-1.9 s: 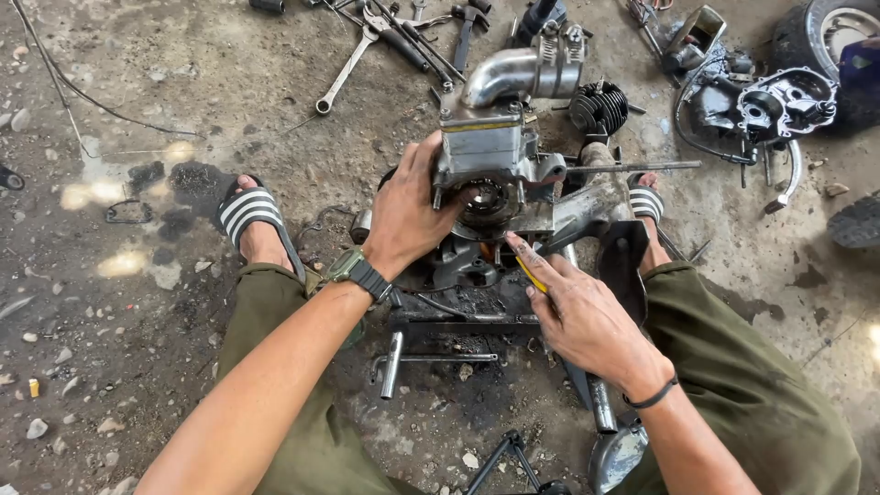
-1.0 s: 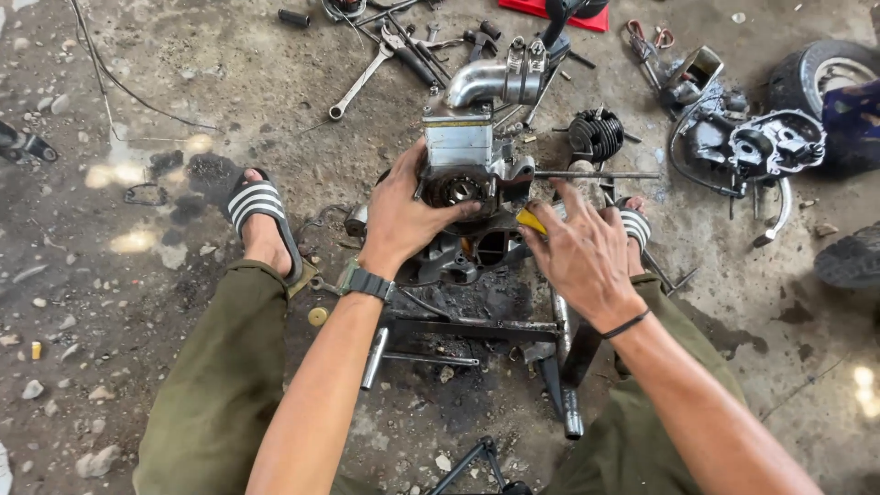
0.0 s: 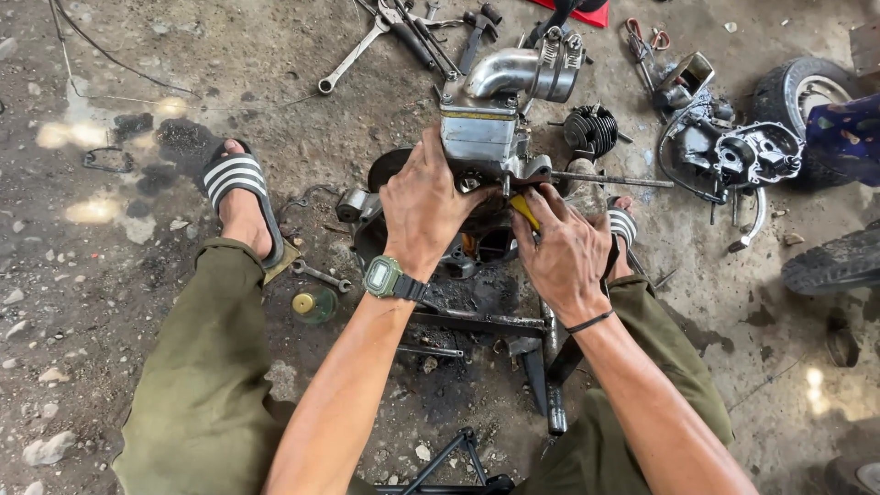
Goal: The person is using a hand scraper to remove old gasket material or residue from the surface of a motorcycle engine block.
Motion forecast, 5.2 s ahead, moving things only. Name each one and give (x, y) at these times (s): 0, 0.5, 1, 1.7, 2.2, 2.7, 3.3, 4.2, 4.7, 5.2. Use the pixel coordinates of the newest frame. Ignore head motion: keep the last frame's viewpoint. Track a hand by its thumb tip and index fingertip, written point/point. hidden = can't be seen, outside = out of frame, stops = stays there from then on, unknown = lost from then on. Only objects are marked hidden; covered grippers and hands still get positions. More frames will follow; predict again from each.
yellow utility knife scraper: (524, 210) (523, 212) (525, 211) (528, 204) (524, 205) (519, 202) (518, 195) stops
left hand: (505, 189)/(437, 125) (499, 190)/(438, 127) (502, 191)/(437, 124) (497, 187)/(430, 116) (504, 192)/(445, 117) (451, 133)/(468, 113) (451, 130)/(457, 95) (452, 132)/(451, 97) (449, 128)/(455, 101) (447, 126)/(460, 107)
right hand: (513, 208)/(520, 190) (515, 213)/(521, 194) (515, 210)/(518, 193) (521, 208)/(527, 191) (518, 202)/(520, 194) (514, 206)/(516, 189) (513, 198)/(519, 178) (511, 194)/(520, 178) (516, 191)/(522, 169) (509, 193)/(519, 183)

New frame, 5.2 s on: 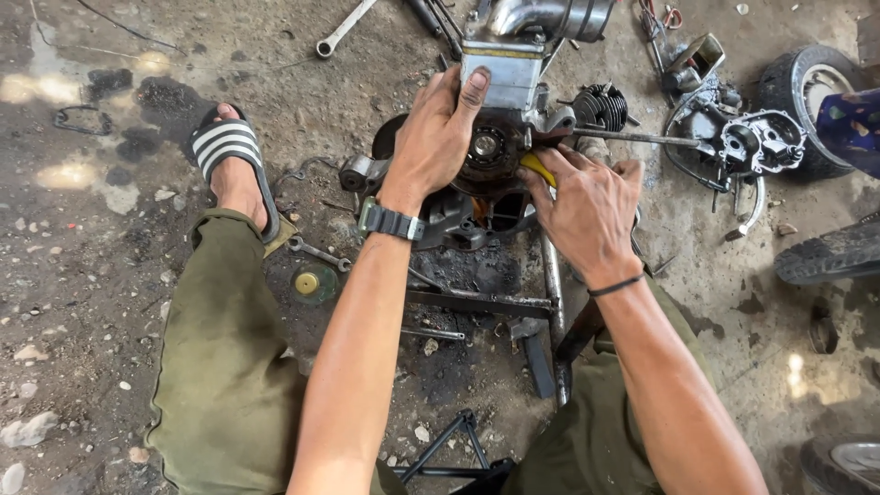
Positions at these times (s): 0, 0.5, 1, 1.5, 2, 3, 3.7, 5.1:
yellow utility knife scraper: (538, 168) (602, 164) (585, 165) (559, 164) stops
left hand: (478, 86)/(478, 72) (489, 150)/(462, 49) (516, 144)/(474, 64) (514, 157)/(476, 69) (515, 151)/(477, 76) (518, 158)/(472, 73) (510, 152)/(469, 73) (513, 148)/(468, 79)
right hand: (525, 167)/(534, 157) (598, 179)/(622, 158) (588, 181)/(606, 157) (575, 183)/(584, 155) (569, 188)/(578, 162) (554, 183)/(580, 159) (562, 180)/(579, 164) (565, 182)/(582, 166)

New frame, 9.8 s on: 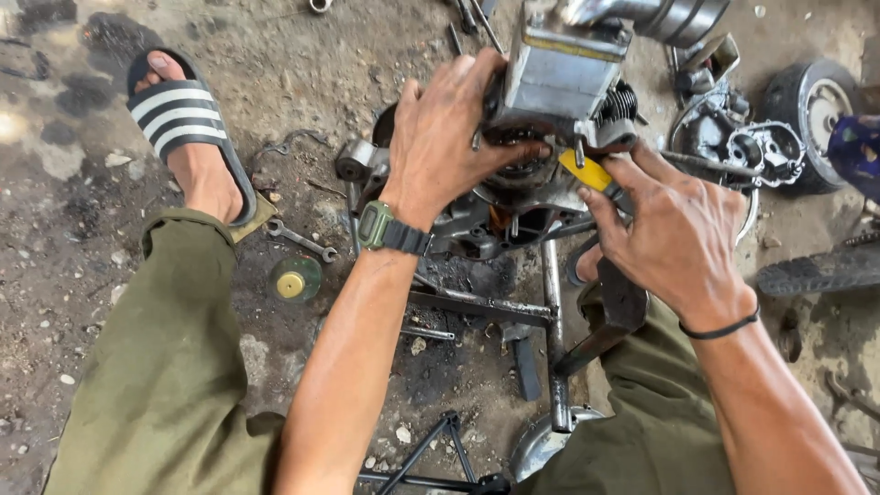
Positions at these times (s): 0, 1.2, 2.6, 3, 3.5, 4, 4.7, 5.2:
left hand: (538, 151)/(503, 60) (543, 151)/(506, 60) (557, 142)/(502, 69) (539, 155)/(504, 56) (544, 156)/(507, 59) (554, 150)/(503, 70) (548, 156)/(505, 66) (545, 146)/(504, 66)

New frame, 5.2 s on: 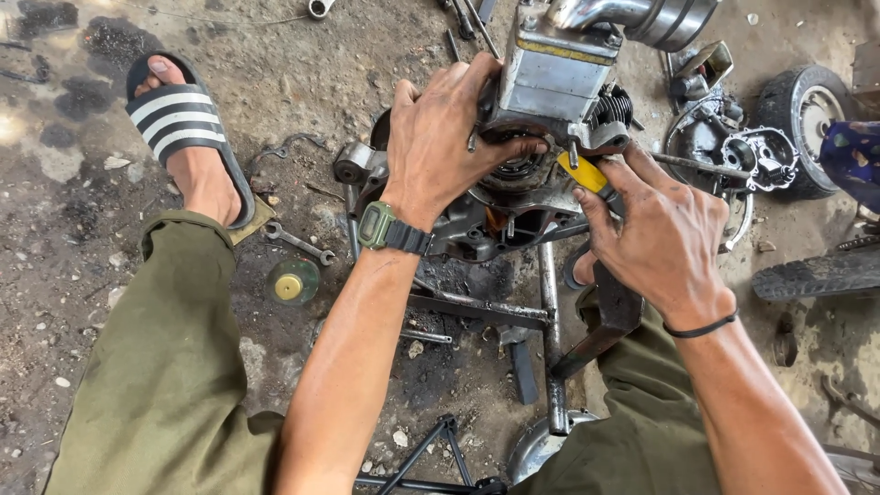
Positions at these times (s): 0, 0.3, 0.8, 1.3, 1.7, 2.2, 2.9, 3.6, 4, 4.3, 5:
yellow utility knife scraper: (584, 173) (582, 178) (574, 272) (580, 270) (582, 246) (557, 203) (512, 180) (510, 175) (510, 177) (511, 175) (518, 174)
left hand: (540, 151)/(499, 73) (538, 164)/(500, 61) (560, 129)/(512, 76) (519, 158)/(507, 69) (503, 168)/(506, 77) (467, 181)/(506, 56) (488, 175)/(486, 69) (507, 177)/(494, 70) (507, 186)/(496, 73) (506, 177)/(495, 75) (499, 170)/(496, 74)
right hand: (583, 190)/(605, 168) (575, 192)/(597, 174) (597, 249)/(558, 246) (568, 280)/(581, 247) (583, 256)/(604, 212) (558, 215)/(580, 190) (521, 193)/(528, 176) (519, 186)/(521, 170) (520, 190)/(521, 173) (521, 189)/(521, 170) (530, 185)/(528, 171)

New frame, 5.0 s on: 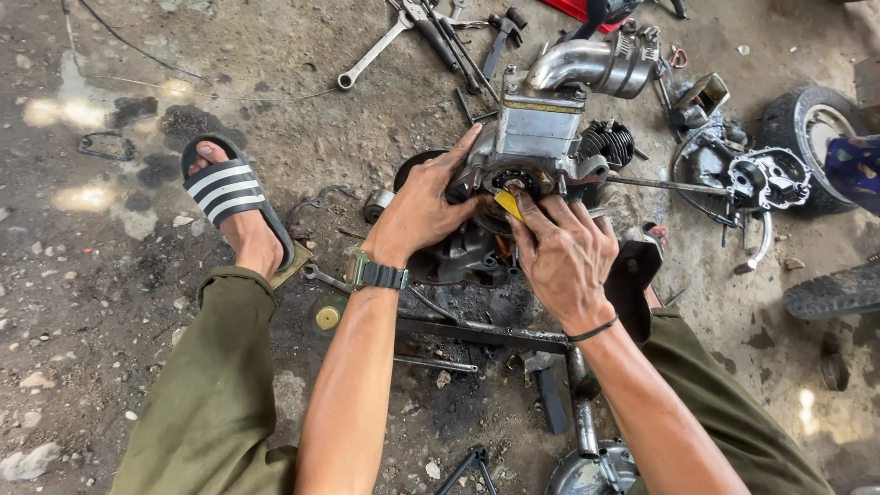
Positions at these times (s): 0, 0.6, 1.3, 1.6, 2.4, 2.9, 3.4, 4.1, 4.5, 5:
right hand: (519, 213)/(519, 201) (530, 227)/(538, 201) (528, 226)/(533, 202) (533, 231)/(530, 215) (526, 232)/(524, 214) (525, 233)/(528, 220) (528, 232)/(527, 221) (520, 233)/(522, 215) (515, 225)/(521, 209) (521, 234)/(532, 221)

